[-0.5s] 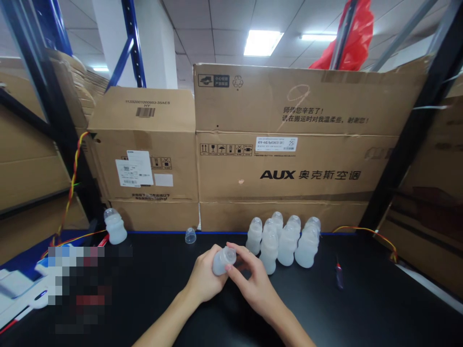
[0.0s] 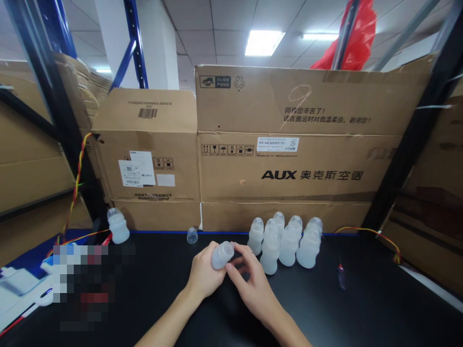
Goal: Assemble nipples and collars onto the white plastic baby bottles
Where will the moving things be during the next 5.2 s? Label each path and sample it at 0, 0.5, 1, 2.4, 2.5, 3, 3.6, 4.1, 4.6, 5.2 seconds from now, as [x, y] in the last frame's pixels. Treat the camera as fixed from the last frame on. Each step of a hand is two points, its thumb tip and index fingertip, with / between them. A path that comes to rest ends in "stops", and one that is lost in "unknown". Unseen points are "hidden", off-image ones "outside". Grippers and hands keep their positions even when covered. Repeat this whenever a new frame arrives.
white baby bottle with nipple and collar: [220, 257] [216, 253] [224, 264] [222, 263] [222, 263] [226, 274] [229, 270] [228, 263] [237, 262] [229, 266]
clear plastic bottle cap: [192, 235] [192, 235] [192, 235] [192, 235] [192, 235] [192, 235] [192, 235] [192, 235] [192, 236] [209, 235]
left hand: [223, 266]/[223, 258] [219, 262]/[218, 256] [225, 267]/[225, 264] [220, 272]/[226, 267] [221, 272]/[226, 267] [224, 280]/[228, 275] [226, 265]/[229, 266] [235, 276]/[236, 262] [197, 239]/[195, 226] [202, 231]/[211, 233]
right hand: [230, 266]/[229, 246] [229, 265]/[226, 264] [229, 266]/[232, 256] [230, 278]/[229, 253] [231, 277]/[228, 255] [229, 278]/[244, 278] [232, 270]/[249, 280] [224, 275]/[229, 259] [233, 263]/[235, 244] [227, 270]/[228, 247]

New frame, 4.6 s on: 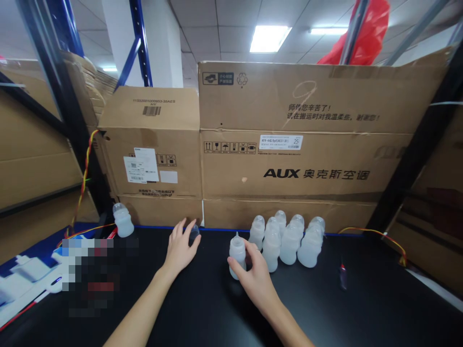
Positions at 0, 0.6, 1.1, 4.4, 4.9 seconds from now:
clear plastic bottle cap: [194, 231] [210, 232] [214, 235] hidden hidden
left hand: [199, 235]/[197, 222] [203, 227]/[212, 229] [211, 232]/[215, 228] unknown
right hand: [234, 259]/[235, 241] [227, 266]/[229, 243] [227, 265]/[231, 244] unknown

